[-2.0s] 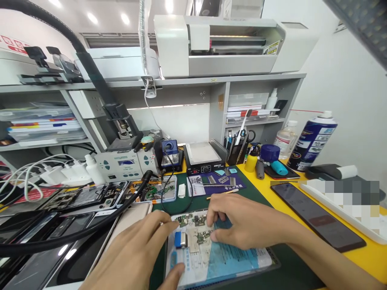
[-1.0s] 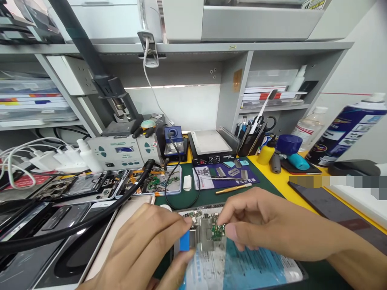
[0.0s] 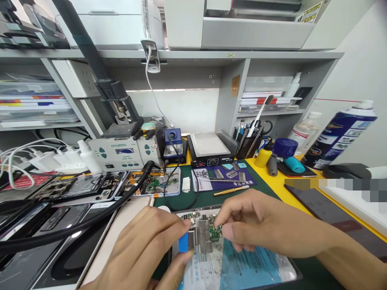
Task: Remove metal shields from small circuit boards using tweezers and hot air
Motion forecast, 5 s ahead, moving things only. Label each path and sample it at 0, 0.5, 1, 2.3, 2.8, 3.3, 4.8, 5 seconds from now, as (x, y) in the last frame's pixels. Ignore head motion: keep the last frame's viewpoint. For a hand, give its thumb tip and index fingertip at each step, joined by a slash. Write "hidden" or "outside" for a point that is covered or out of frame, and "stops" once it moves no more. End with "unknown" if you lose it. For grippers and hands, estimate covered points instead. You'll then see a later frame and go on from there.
small circuit board with metal shields and blue tab: (202, 236) (202, 237) (202, 236) (197, 250) (201, 248) (203, 250) (202, 242) (202, 242)
left hand: (176, 250)/(184, 231) (177, 248)/(187, 233) (177, 249)/(187, 242) (194, 262)/(190, 240) (195, 266)/(193, 240) (196, 269)/(193, 244) (112, 153)/(120, 153) (90, 90)/(86, 95)

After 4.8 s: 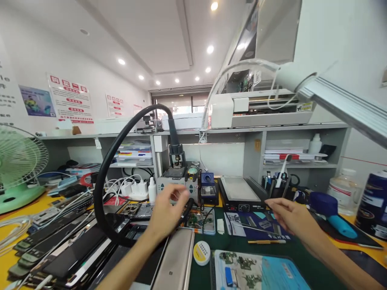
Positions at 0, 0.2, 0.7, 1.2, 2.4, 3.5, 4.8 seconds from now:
hot air gun handpiece with black hose: (174, 137) (174, 137) (173, 139) (173, 139) (181, 153) (231, 196) (220, 205)
left hand: (186, 191)/(186, 191) (175, 155)/(171, 156) (178, 140)/(172, 140) (177, 140)/(172, 140) (188, 148)/(189, 149) (227, 180)/(241, 196) (234, 194)/(237, 220)
right hand: (266, 202)/(267, 204) (266, 202)/(264, 205) (271, 201)/(266, 205) (274, 201)/(268, 206) (271, 202)/(267, 208) (265, 205)/(263, 211) (264, 206)/(263, 213)

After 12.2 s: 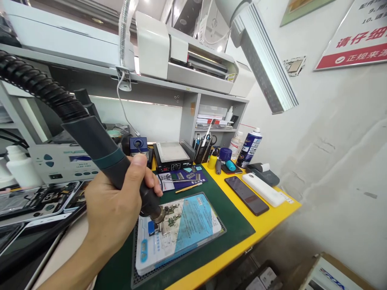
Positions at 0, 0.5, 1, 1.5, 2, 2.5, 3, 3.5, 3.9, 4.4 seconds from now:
hot air gun handpiece with black hose: (115, 166) (113, 166) (108, 164) (108, 165) (111, 166) (125, 175) (131, 177) stops
gold-handled precision knife: (188, 187) (188, 187) (188, 187) (188, 187) (187, 187) (196, 167) (181, 184) (179, 188) stops
left hand: (149, 157)/(149, 185) (138, 150)/(145, 180) (133, 146)/(141, 176) (134, 148)/(138, 177) (132, 148)/(143, 179) (148, 156)/(153, 182) (151, 158)/(154, 183) (151, 159)/(155, 186) (151, 160)/(153, 182) (153, 161)/(155, 185)

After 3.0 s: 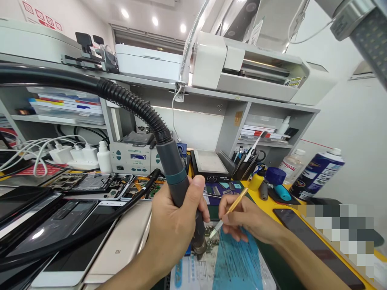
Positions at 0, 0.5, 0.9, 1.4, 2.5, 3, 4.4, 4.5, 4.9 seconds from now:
gold-handled precision knife: (230, 211) (229, 216) (228, 216) (227, 217) (228, 218) (229, 218) (231, 223) stops
right hand: (221, 220)/(224, 218) (218, 228)/(222, 227) (218, 230)/(220, 229) (218, 230)/(220, 228) (220, 231)/(222, 229) (222, 230)/(223, 229) (223, 240)/(219, 240) (223, 240)/(219, 240) (222, 240)/(222, 242)

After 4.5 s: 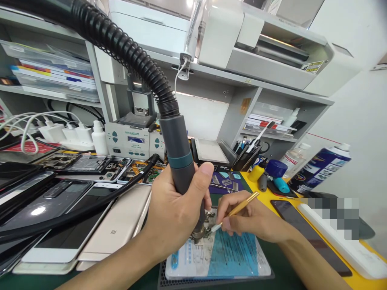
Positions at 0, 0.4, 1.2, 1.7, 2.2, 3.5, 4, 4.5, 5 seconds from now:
right hand: (223, 227)/(218, 226) (222, 227)/(221, 229) (224, 225)/(223, 229) (223, 226)/(223, 230) (221, 226)/(221, 230) (226, 221)/(226, 224) (224, 221)/(224, 222) (219, 217)/(223, 220) (216, 220)/(219, 222)

